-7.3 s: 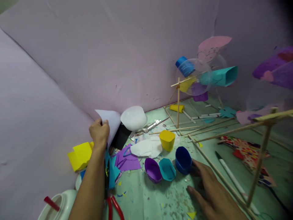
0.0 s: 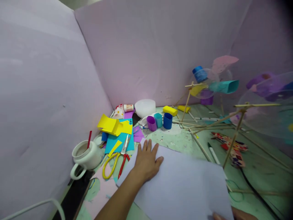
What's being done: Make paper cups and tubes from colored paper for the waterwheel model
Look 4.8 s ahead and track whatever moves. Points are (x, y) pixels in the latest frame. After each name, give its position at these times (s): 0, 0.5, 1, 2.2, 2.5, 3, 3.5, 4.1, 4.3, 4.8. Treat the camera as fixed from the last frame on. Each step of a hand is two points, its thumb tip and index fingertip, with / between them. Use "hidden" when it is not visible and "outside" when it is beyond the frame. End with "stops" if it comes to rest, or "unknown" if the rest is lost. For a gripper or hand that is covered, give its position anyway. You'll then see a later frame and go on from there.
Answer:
white paper sheet: (181, 183) (188, 183) (171, 193) (170, 191) (169, 185) (168, 185) (171, 185) (175, 188) stops
left hand: (162, 157)/(158, 144) (168, 158)/(165, 142) (175, 179)/(179, 164) (167, 195)/(171, 180) outside outside outside outside outside outside

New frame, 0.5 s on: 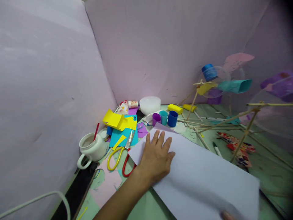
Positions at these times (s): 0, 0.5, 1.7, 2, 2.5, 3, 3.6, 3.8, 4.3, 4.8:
white paper sheet: (195, 177) (175, 187) (174, 185) (172, 180) (172, 179) (175, 180) (180, 183) (181, 182) (179, 183) (184, 193)
left hand: (174, 153)/(171, 138) (179, 174)/(184, 161) (171, 189)/(175, 175) outside outside/(172, 219) outside (154, 214)/(163, 212) outside/(163, 219) outside/(165, 215) outside

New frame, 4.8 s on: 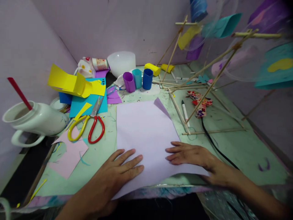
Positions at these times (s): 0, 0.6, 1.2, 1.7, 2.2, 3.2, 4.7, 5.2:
white paper sheet: (147, 145) (147, 135) (147, 136) (148, 135) (147, 132) (146, 129) (150, 147) (138, 144)
left hand: (127, 183)/(144, 170) (124, 147)/(110, 131) (111, 159)/(127, 146) (112, 155)/(127, 148) (115, 151)/(124, 148) (110, 149)/(120, 145) (128, 114)/(127, 110) (96, 122)/(97, 125)
right hand: (191, 176)/(171, 165) (180, 144)/(184, 124) (193, 147)/(172, 136) (185, 143)/(174, 141) (180, 139)/(173, 137) (186, 139)/(179, 136) (166, 192)/(166, 200) (183, 166)/(175, 168)

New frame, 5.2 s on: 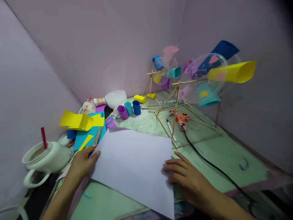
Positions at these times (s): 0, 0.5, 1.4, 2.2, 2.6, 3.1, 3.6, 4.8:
white paper sheet: (135, 165) (137, 157) (138, 159) (139, 160) (134, 157) (135, 156) (131, 151) (128, 148)
dark blue paper cup: (136, 108) (136, 108) (136, 108) (167, 133) (153, 155) (151, 166) (155, 158) (151, 167)
left hand: (99, 150)/(100, 154) (103, 140)/(102, 136) (114, 160)/(116, 160) (113, 141)/(108, 130) (111, 133)/(109, 129) (116, 129)/(114, 125) (117, 122)/(119, 115) (142, 184)/(141, 162)
right hand: (177, 180)/(169, 183) (174, 178)/(164, 177) (142, 116)/(140, 112) (172, 137)/(173, 139) (162, 159)/(162, 160) (160, 171)/(161, 174) (166, 159)/(164, 159) (158, 168)/(161, 169)

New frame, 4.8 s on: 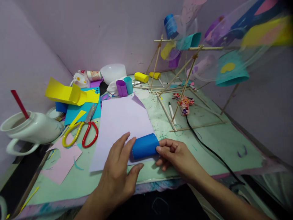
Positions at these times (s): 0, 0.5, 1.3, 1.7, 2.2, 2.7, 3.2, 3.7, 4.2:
dark blue paper cup: (146, 147) (150, 146) (152, 146) (152, 146) (146, 149) (142, 151) (142, 150) (143, 149) (151, 146)
left hand: (134, 161)/(135, 141) (142, 153)/(144, 138) (143, 152)/(148, 137) (144, 154)/(147, 139) (141, 158)/(135, 132) (72, 147)/(72, 138) (90, 128)/(87, 128) (125, 145)/(129, 133) (141, 149)/(149, 144)
right hand: (153, 148)/(155, 149) (170, 139)/(163, 129) (171, 139)/(164, 128) (171, 134)/(163, 125) (146, 160)/(137, 140) (146, 159)/(137, 142) (146, 159)/(137, 142) (145, 160)/(138, 139) (182, 110)/(177, 111)

